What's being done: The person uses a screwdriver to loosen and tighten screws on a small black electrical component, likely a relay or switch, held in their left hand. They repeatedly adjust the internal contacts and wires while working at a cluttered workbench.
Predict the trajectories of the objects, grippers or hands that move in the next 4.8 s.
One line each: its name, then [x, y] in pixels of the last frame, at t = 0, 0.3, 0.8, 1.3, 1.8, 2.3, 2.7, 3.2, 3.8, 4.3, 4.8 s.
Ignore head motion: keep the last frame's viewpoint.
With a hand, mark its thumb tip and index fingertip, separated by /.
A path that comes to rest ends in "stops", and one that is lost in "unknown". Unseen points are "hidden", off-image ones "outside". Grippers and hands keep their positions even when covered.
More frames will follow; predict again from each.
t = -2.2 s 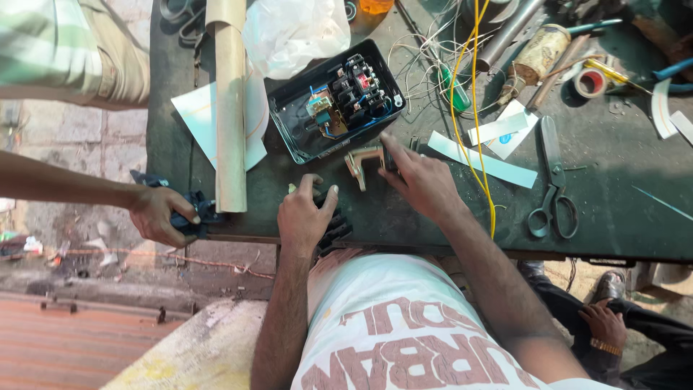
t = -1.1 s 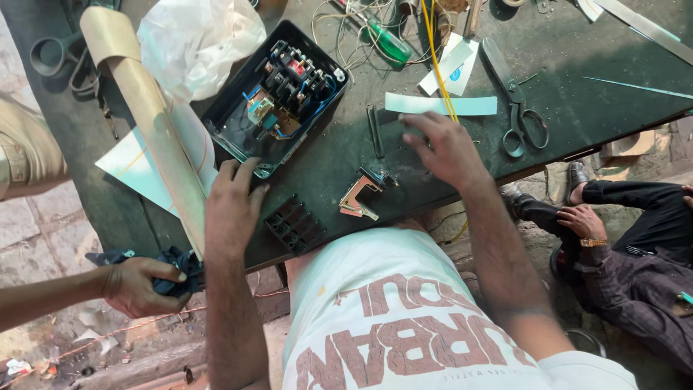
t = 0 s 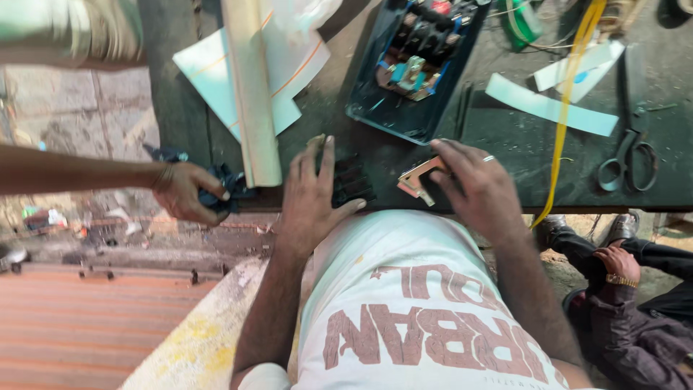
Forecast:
black electrical switch box: [420, 60] [420, 60] [420, 60] [430, 45] [456, 118] [486, 120] stops
black ribbed plastic cover: [349, 180] [351, 178] [323, 149] [309, 147] [318, 145] [328, 143] stops
copper-coloured metal bracket: [422, 179] [414, 178] [351, 174] [361, 168] stops
left hand: [364, 206]/[329, 133] [355, 206]/[335, 144] [324, 165]/[299, 122] [312, 144]/[299, 117] [351, 137]/[341, 113] [407, 141]/[403, 116] [412, 134]/[408, 112] [397, 139]/[385, 115] [410, 144]/[396, 125] [411, 138]/[398, 121] [413, 129]/[401, 111]
right hand: [430, 177]/[435, 140] [428, 177]/[429, 146] [360, 167]/[350, 143] [406, 140]/[414, 128] [471, 202]/[467, 185] [530, 202]/[542, 184] [596, 179]/[610, 166] outside outside outside outside

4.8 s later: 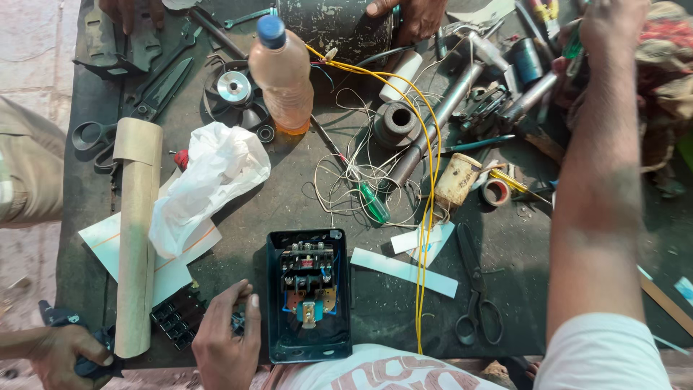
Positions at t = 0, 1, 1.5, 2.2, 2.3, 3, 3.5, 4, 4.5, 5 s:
black electrical switch box: [309, 295] [317, 283] [331, 286] [315, 293] [317, 293] [300, 312] [302, 299] [313, 291] stops
green-handled screwdriver with tan-sleeved shaft: [574, 48] [354, 321] [318, 277] [303, 259] [300, 261] [268, 265] [240, 269] [254, 286] [301, 287] [337, 294]
left hand: [252, 298]/[242, 283] [293, 288]/[262, 240] [297, 292]/[301, 269] [295, 293]/[306, 255] [296, 291]/[310, 255] [291, 292]/[288, 264] [300, 257]/[278, 252] [289, 284]/[291, 269] [284, 280]/[286, 270] [282, 278]/[285, 264]
right hand: outside [411, 346]/[391, 318] [371, 279]/[355, 280] [339, 225]/[343, 249] [334, 231]/[340, 254] [262, 306]/[289, 300] [229, 287]/[226, 250] [261, 290]/[265, 252] [309, 288]/[323, 267] [349, 297]/[381, 289]

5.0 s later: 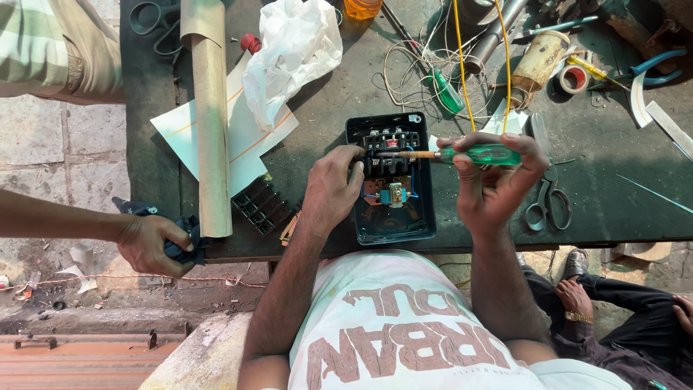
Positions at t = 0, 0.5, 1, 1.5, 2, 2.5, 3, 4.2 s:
green-handled screwdriver with tan-sleeved shaft: [446, 155] [434, 167] [493, 162] [480, 179] [464, 214] [451, 219] [449, 220] [494, 188]
left hand: [360, 164]/[360, 151] [366, 161]/[363, 143] [361, 173]/[362, 166] [413, 179]/[395, 119] [420, 177]/[407, 123] [418, 174]/[407, 124] [406, 162]/[426, 147] [359, 152]/[351, 134]
right hand: [458, 158]/[504, 139] [438, 176]/[480, 160] [509, 170]/[572, 153] [483, 189]/[531, 183] [460, 233]/[500, 243] [468, 274]/[465, 258] [455, 294]/[449, 266] [600, 241]/[565, 194]

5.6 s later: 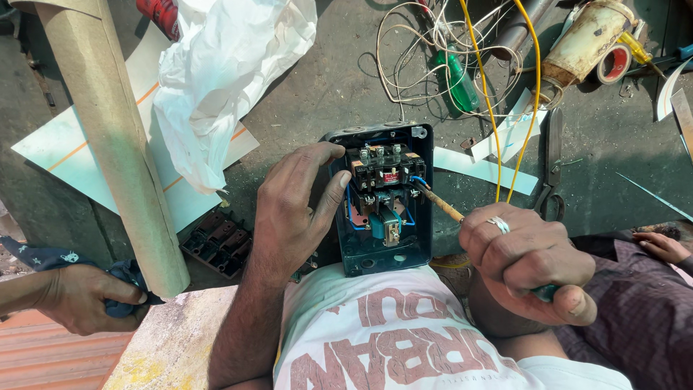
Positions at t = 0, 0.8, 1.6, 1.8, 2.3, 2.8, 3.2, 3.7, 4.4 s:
green-handled screwdriver with tan-sleeved shaft: [468, 223] [446, 223] [466, 219] [459, 220] [457, 220] [448, 237] [443, 243] [427, 245] [412, 219]
left hand: [347, 177]/[338, 151] [352, 181]/[343, 157] [353, 186]/[347, 162] [353, 185]/[347, 161] [356, 187]/[350, 162] [355, 186]/[351, 162] [353, 186]/[348, 164] [352, 186]/[350, 164] [355, 187]/[352, 160]
right hand: [573, 292]/[513, 284] [506, 305]/[495, 292] [506, 294]/[511, 262] [533, 282]/[526, 258] [514, 280]/[514, 251] [601, 342]/[536, 295] [520, 336]/[493, 304] [528, 337]/[474, 294] [486, 282]/[475, 264]

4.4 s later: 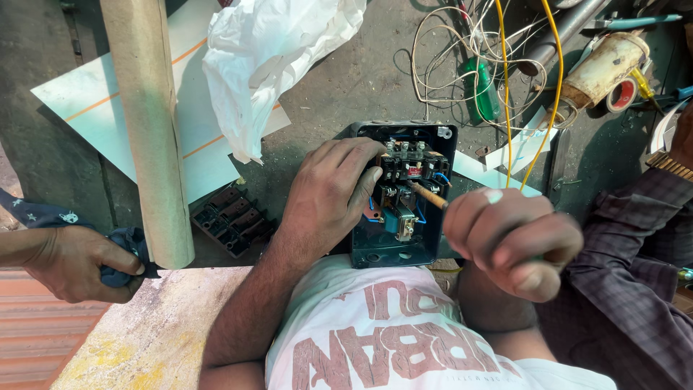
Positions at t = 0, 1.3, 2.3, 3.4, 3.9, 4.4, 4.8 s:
green-handled screwdriver with tan-sleeved shaft: [448, 208] [450, 208] [474, 217] [472, 218] [459, 205] [471, 195] [490, 204]
right hand: [526, 271]/[504, 257] [518, 282]/[499, 249] [583, 305]/[537, 268] [565, 308]/[528, 274] [508, 285]/[490, 269] [516, 243]/[495, 235] [513, 230]/[485, 220]

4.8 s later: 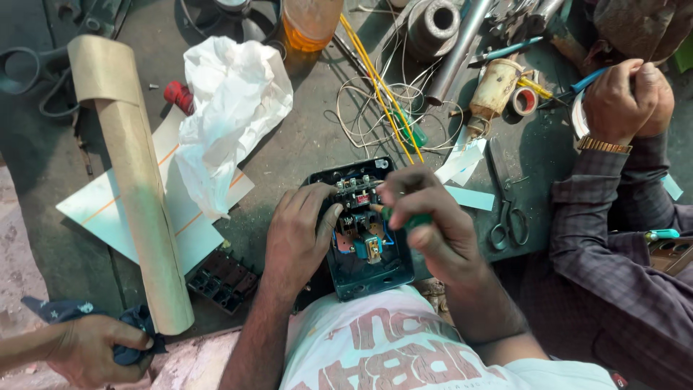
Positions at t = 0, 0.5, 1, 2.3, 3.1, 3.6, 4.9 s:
black electrical switch box: [361, 227] [361, 220] [361, 215] stops
green-handled screwdriver with tan-sleeved shaft: [398, 216] [396, 211] [389, 229] [351, 210] [384, 211] [378, 207] [512, 235]
left hand: [339, 207]/[332, 189] [329, 205]/[327, 191] [324, 210]/[324, 193] [324, 213]/[324, 187] [325, 212]/[327, 188] [330, 206]/[328, 180] [333, 213]/[351, 185]
right hand: [414, 231]/[405, 230] [471, 230]/[444, 237] [477, 272]/[445, 272] [398, 243]/[392, 238] [437, 241]/[427, 211] [411, 225]/[409, 207] [558, 278]/[581, 261]

